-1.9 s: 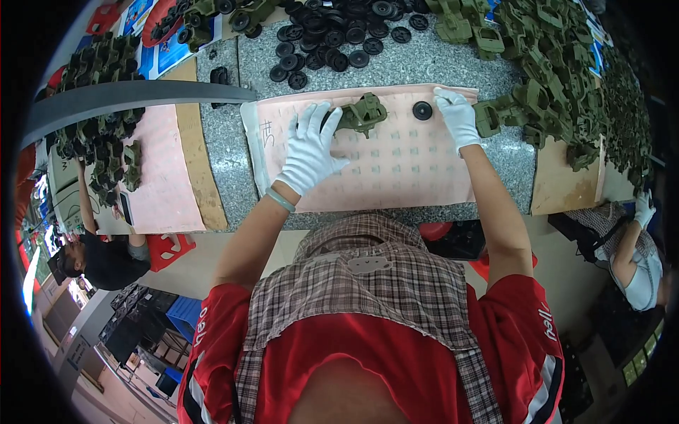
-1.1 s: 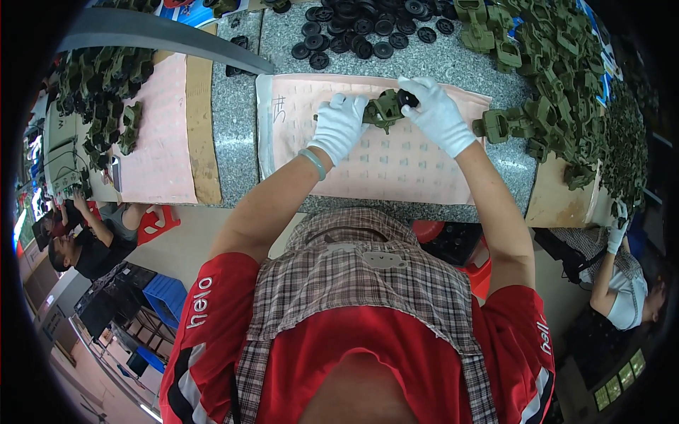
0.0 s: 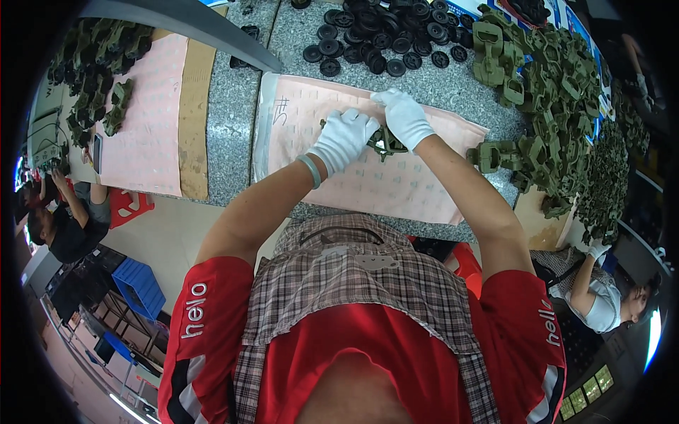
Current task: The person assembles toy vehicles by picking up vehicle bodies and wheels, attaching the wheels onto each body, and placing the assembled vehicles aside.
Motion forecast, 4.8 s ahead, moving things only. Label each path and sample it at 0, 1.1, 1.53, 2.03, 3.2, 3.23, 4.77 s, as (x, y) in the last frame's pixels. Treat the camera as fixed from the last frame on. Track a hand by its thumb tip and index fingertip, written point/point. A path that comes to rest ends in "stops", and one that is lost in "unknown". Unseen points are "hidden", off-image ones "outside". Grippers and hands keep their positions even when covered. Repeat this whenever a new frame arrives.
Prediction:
olive green toy vehicle body: (379, 139) (378, 142) (365, 135) (363, 134) (366, 144) (366, 143) outside
black toy wheel: hidden hidden (394, 68) (361, 120) hidden hidden hidden
left hand: (364, 135)/(369, 126) (363, 136)/(369, 125) (348, 149)/(344, 101) (348, 143)/(339, 118) (349, 137)/(345, 116) (349, 137)/(345, 117) outside
right hand: (383, 99)/(376, 94) (375, 109)/(372, 106) (391, 75)/(390, 57) (360, 123)/(353, 100) (330, 115)/(329, 112) (332, 117)/(330, 114) (435, 191)/(433, 179)

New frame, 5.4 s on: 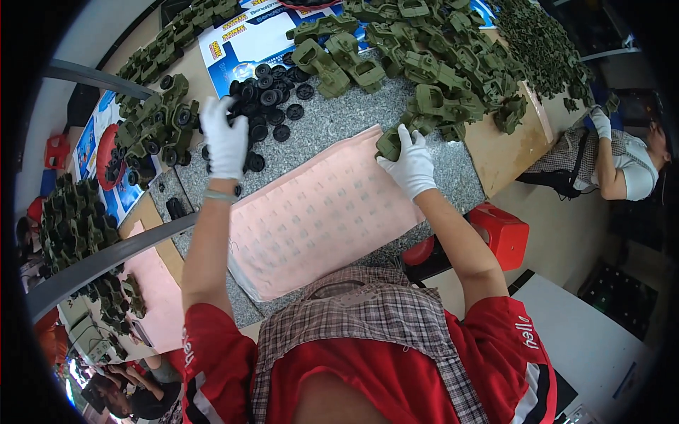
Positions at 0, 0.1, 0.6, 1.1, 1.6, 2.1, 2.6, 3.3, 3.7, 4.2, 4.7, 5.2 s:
olive green toy vehicle body: (397, 139) (395, 139) (351, 196) (276, 224) (300, 226) (302, 219) (288, 215) (303, 222) (304, 223) (303, 225) stops
black toy wheel: hidden hidden hidden (274, 136) (308, 140) (338, 189) (342, 180) (316, 203) (321, 199) hidden hidden hidden
left hand: (236, 118)/(224, 102) (284, 145)/(278, 129) (352, 174)/(367, 173) (285, 229)/(273, 206) (301, 214)/(302, 196) (303, 223)/(297, 197) (290, 217)/(278, 193) (299, 223)/(291, 215) (298, 222)/(293, 217) (300, 221)/(296, 218) stops
right hand: (386, 156)/(404, 126) (383, 157)/(402, 126) (359, 232)/(366, 192) (274, 141)/(272, 125) (301, 139)/(299, 132) (337, 190)/(333, 175) (339, 190)/(337, 170) (325, 209)/(304, 197) (321, 214)/(320, 189) (297, 195)/(291, 193) (308, 183)/(304, 182) (299, 192)/(300, 190)

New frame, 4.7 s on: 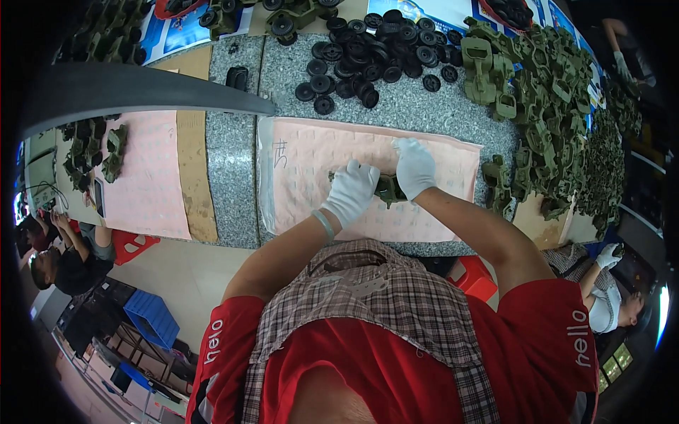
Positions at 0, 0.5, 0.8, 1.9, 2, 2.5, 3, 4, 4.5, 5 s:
olive green toy vehicle body: (382, 185) (381, 185) (380, 187) (365, 161) (365, 161) (368, 158) (371, 157) (370, 175) (364, 174) (343, 168)
black toy wheel: hidden hidden hidden (406, 158) (405, 159) (390, 172) (387, 165) hidden hidden (346, 152)
left hand: (369, 183)/(367, 178) (368, 178)/(366, 177) (367, 178)/(367, 173) (352, 183)/(353, 142) (353, 182)/(351, 143) (357, 174)/(349, 162) (360, 175)/(352, 162) (365, 187)/(356, 174) (362, 185)/(353, 173) (363, 178)/(346, 169)
right hand: (400, 152)/(395, 148) (389, 154)/(390, 152) (378, 128)/(387, 115) (404, 169)/(412, 148) (402, 170)/(408, 149) (384, 182)/(391, 155) (375, 173)/(394, 152) (387, 147)/(386, 131) (382, 148)/(379, 134) (400, 98)/(405, 84)

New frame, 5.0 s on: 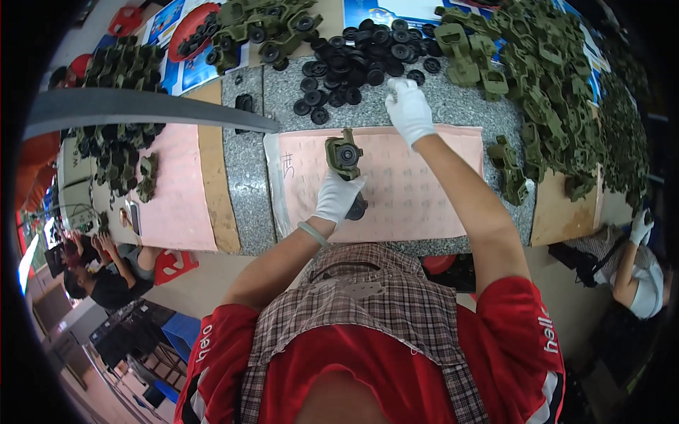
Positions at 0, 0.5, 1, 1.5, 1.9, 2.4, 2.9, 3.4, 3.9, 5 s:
olive green toy vehicle body: (346, 170) (344, 182) (347, 183) (357, 187) (360, 188) (361, 185) (365, 187) (368, 181) (377, 183) (370, 196)
black toy wheel: hidden (390, 87) (406, 141) (409, 138) (414, 160) (389, 166) (377, 180) (382, 173) hidden hidden
left hand: (365, 176)/(350, 171) (346, 195)/(343, 168) (334, 200)/(326, 175) (342, 201)/(339, 185) (352, 196)/(342, 169) (350, 195)/(340, 176) (351, 194)/(343, 178) (348, 178)/(345, 171) (359, 181)/(355, 166) (367, 193)/(360, 180)
right hand: (390, 96)/(391, 83) (386, 89)/(390, 81) (423, 152)/(418, 134) (407, 138)/(408, 125) (419, 151)/(419, 139) (392, 173)/(385, 149) (379, 190)/(375, 170) (370, 180)/(383, 167) (357, 156)/(350, 146) (354, 173)/(347, 161)

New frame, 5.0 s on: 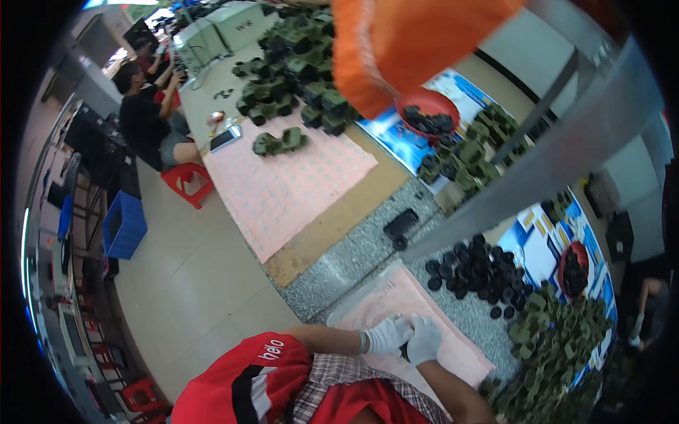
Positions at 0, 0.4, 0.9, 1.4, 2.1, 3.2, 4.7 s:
olive green toy vehicle body: (405, 350) (412, 341) (411, 343) (412, 346) (407, 339) stops
black toy wheel: hidden hidden (458, 286) (450, 323) (399, 322) hidden hidden
left hand: (403, 345)/(409, 335) (402, 337)/(409, 327) (401, 338)/(407, 329) (397, 348)/(406, 319) (397, 341)/(400, 310) (399, 343)/(404, 306) (401, 336)/(399, 311)
right hand: (411, 329)/(414, 317) (434, 308)/(437, 299) (453, 285)/(465, 284) (439, 320)/(446, 315) (398, 329)/(399, 313) (395, 302)/(393, 295) (383, 303)/(385, 296)

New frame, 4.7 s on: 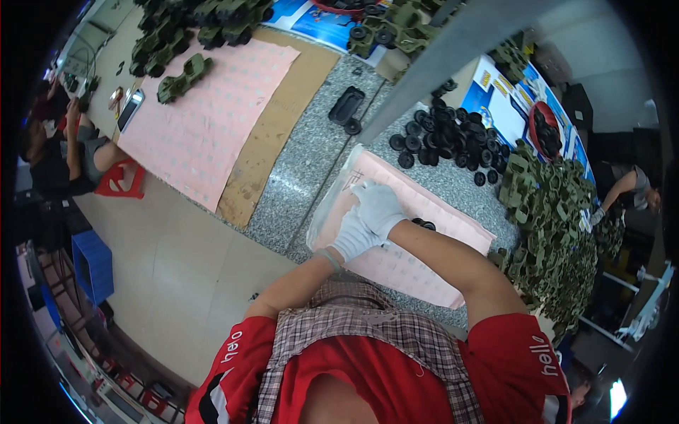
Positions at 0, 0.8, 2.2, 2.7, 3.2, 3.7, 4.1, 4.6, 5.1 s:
olive green toy vehicle body: (398, 231) (436, 38) hidden hidden hidden hidden hidden hidden hidden
olive green toy vehicle body: hidden (512, 182) (494, 207) (422, 221) (410, 230) stops
black toy wheel: hidden hidden hidden (476, 175) (450, 216) (439, 236) (431, 230) (422, 223) hidden
left hand: (391, 233)/(379, 206) (422, 38)/(414, 44) (442, 222)/(437, 214) (404, 224)/(420, 202) (396, 239)/(404, 219) (393, 232)/(410, 203) (390, 230)/(392, 209) (393, 229)/(393, 212) (395, 229)/(398, 214)
right hand: (358, 203)/(358, 195) (443, 264)/(444, 259) (472, 227)/(494, 218) (473, 177)/(484, 169) (459, 211)/(456, 209) (438, 238)/(443, 223) (430, 237)/(433, 215) (415, 232)/(423, 219) (410, 209)/(404, 201)

